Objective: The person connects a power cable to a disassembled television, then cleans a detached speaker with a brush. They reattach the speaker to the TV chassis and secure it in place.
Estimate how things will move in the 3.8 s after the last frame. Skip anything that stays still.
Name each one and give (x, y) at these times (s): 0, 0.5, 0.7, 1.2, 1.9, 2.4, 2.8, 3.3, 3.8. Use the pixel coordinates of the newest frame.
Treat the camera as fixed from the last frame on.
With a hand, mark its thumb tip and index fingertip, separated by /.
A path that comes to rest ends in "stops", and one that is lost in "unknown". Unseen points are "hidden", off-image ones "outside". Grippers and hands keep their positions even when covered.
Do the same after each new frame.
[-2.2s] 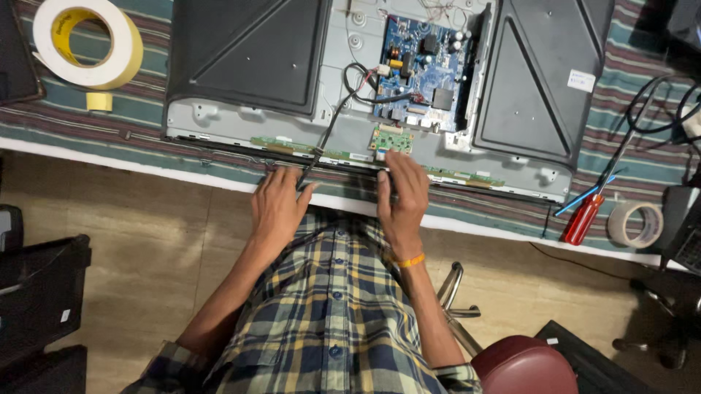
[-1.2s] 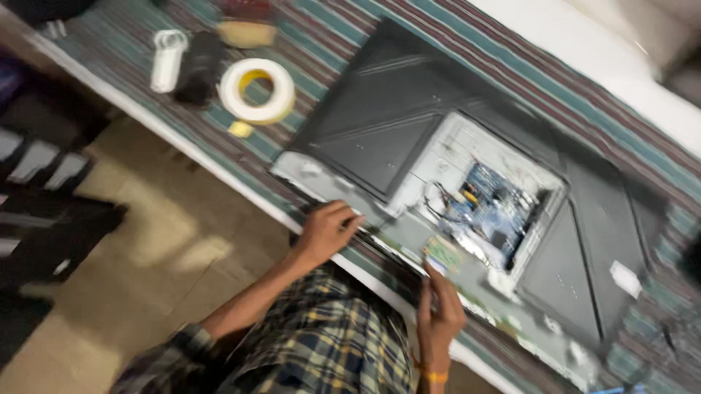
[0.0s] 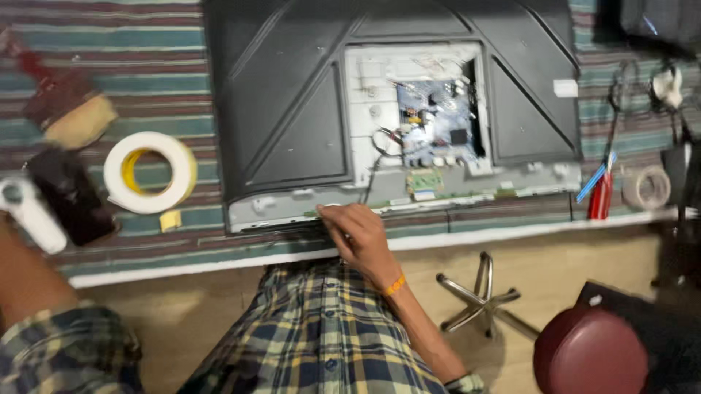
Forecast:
long black plastic bracket strip: (19, 102) (100, 98) (361, 165) (431, 200) (429, 197) (420, 179) (412, 167) (417, 165) (409, 167)
black power cable: (370, 181) (382, 200) (384, 201) (384, 201) (372, 199) (373, 184) (361, 175) (366, 173) (372, 176)
right hand: (331, 224)/(323, 209) (382, 224)/(381, 204) (449, 199)/(463, 174) (466, 187)/(474, 185) (465, 192)/(489, 179) (450, 180)/(469, 164) (452, 174)/(467, 158) (456, 171)/(470, 158) (446, 165)/(459, 153)

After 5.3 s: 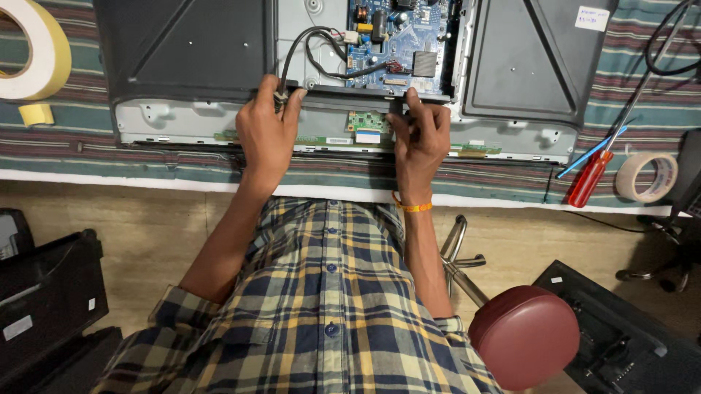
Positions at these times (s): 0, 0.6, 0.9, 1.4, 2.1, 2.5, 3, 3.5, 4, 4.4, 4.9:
black power cable: (282, 90) (290, 91) (307, 97) (307, 92) (306, 88) (311, 88) (311, 90) (313, 90) (316, 92) (324, 91) (322, 91)
left hand: (302, 91)/(283, 88) (300, 99)/(312, 91) (289, 85)/(323, 85) (280, 91)/(286, 62) (291, 93)/(284, 81) (293, 94)/(285, 83) (294, 95)/(285, 85) (297, 98)/(289, 88) (301, 96)/(293, 92) (305, 97)/(298, 90) (307, 98)/(298, 90)
right hand: (389, 115)/(409, 89) (374, 125)/(397, 99) (306, 135)/(306, 113) (301, 111)/(295, 117) (310, 101)/(293, 107) (315, 96)/(297, 108) (313, 102)/(299, 107) (309, 101)/(311, 106) (316, 101)/(322, 110) (320, 101)/(326, 108) (316, 100)/(325, 118)

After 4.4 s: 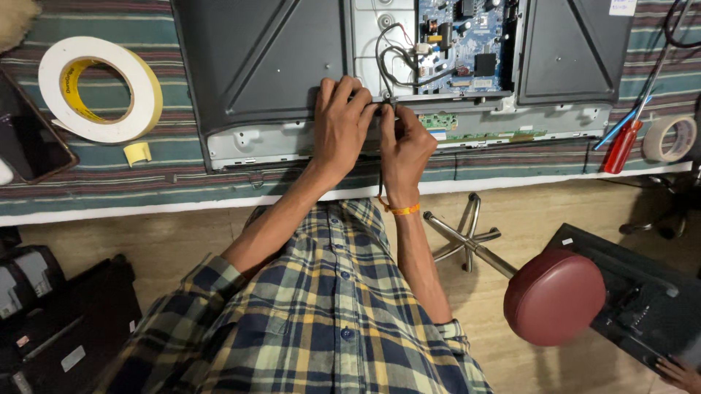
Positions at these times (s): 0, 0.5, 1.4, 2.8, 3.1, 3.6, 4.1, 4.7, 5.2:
long black plastic bracket strip: (438, 102) (440, 103) (463, 100) (443, 104) stops
left hand: (374, 106)/(368, 100) (376, 106)/(369, 101) (375, 111)/(371, 105) (371, 112)/(368, 104) (372, 111)/(368, 104) (371, 106)/(370, 95) (386, 96)/(371, 100) (370, 107)/(370, 98) (372, 107)/(370, 99)
right hand: (387, 108)/(390, 113) (384, 108)/(392, 122) (385, 97)/(394, 129) (385, 110)/(374, 125) (390, 106)/(378, 125) (379, 117)/(391, 111) (379, 112)/(382, 114) (381, 112)/(380, 110) (403, 107)/(388, 107)

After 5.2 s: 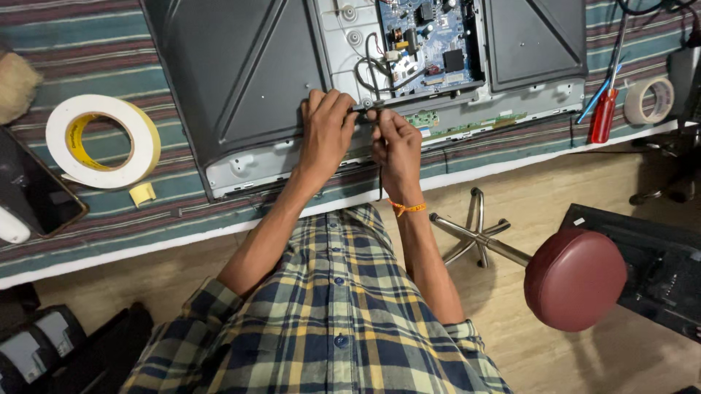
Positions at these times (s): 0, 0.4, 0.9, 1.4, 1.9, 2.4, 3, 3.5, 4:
black power cable: (378, 104) (371, 104) (371, 104) (370, 110) (372, 109) (369, 109) (366, 111) (368, 115) (364, 106)
left hand: (355, 117)/(352, 110) (356, 116)/(353, 109) (356, 116)/(353, 110) (357, 117)/(353, 111) (357, 118)/(353, 112) (355, 120)/(352, 112) (354, 122)/(351, 114) (366, 104)/(354, 108) (364, 101)/(354, 103)
right hand: (385, 112)/(371, 115) (381, 111)/(366, 118) (378, 109)/(365, 122) (379, 116)/(362, 125) (377, 116)/(365, 124) (372, 114)/(361, 128) (375, 111)/(372, 133) (396, 127)/(379, 132) (386, 125)/(382, 131)

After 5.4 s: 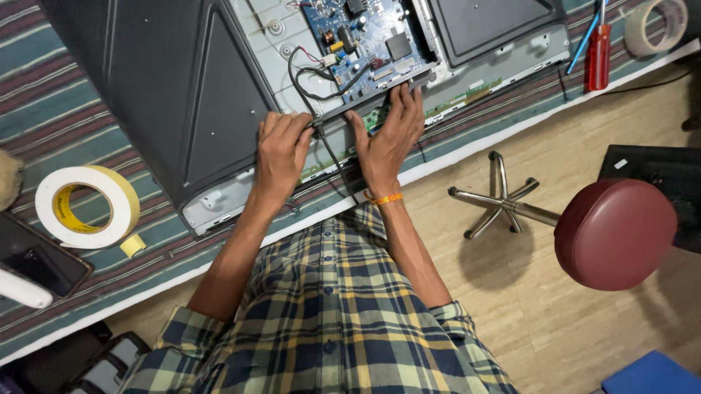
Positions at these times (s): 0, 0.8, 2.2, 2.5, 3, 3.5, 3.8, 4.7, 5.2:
left hand: (312, 132)/(310, 117) (301, 136)/(300, 122) (304, 133)/(299, 123) (305, 133)/(301, 118) (271, 159)/(254, 144) (285, 201)/(271, 193) (304, 201)/(292, 193) (331, 149)/(328, 139) (402, 147)/(396, 135)
right hand: (348, 111)/(397, 87) (351, 120)/(392, 95) (357, 132)/(386, 95) (360, 137)/(389, 95) (383, 138)/(392, 116) (390, 148)/(387, 141) (399, 149)/(398, 142) (443, 99)/(442, 89) outside

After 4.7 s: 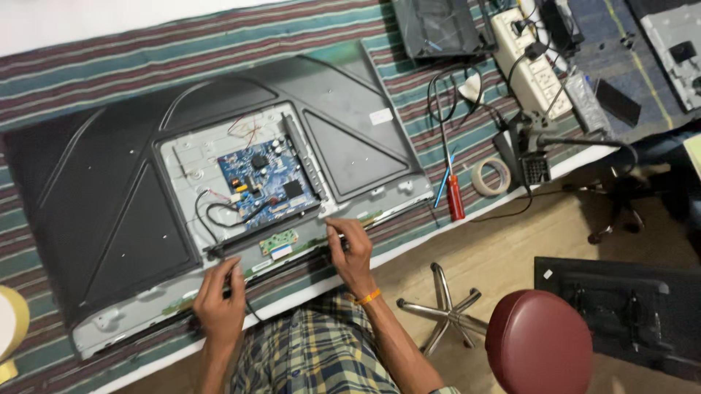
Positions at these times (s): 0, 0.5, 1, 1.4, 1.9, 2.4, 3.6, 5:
left hand: (237, 268)/(235, 258) (305, 265)/(300, 255) (319, 266)/(313, 258) (287, 294)/(283, 285) outside outside outside outside
right hand: (331, 227)/(330, 220) (416, 114)/(411, 108) (361, 168)/(355, 163) (333, 192)/(329, 185) (108, 384)/(98, 382) outside outside outside

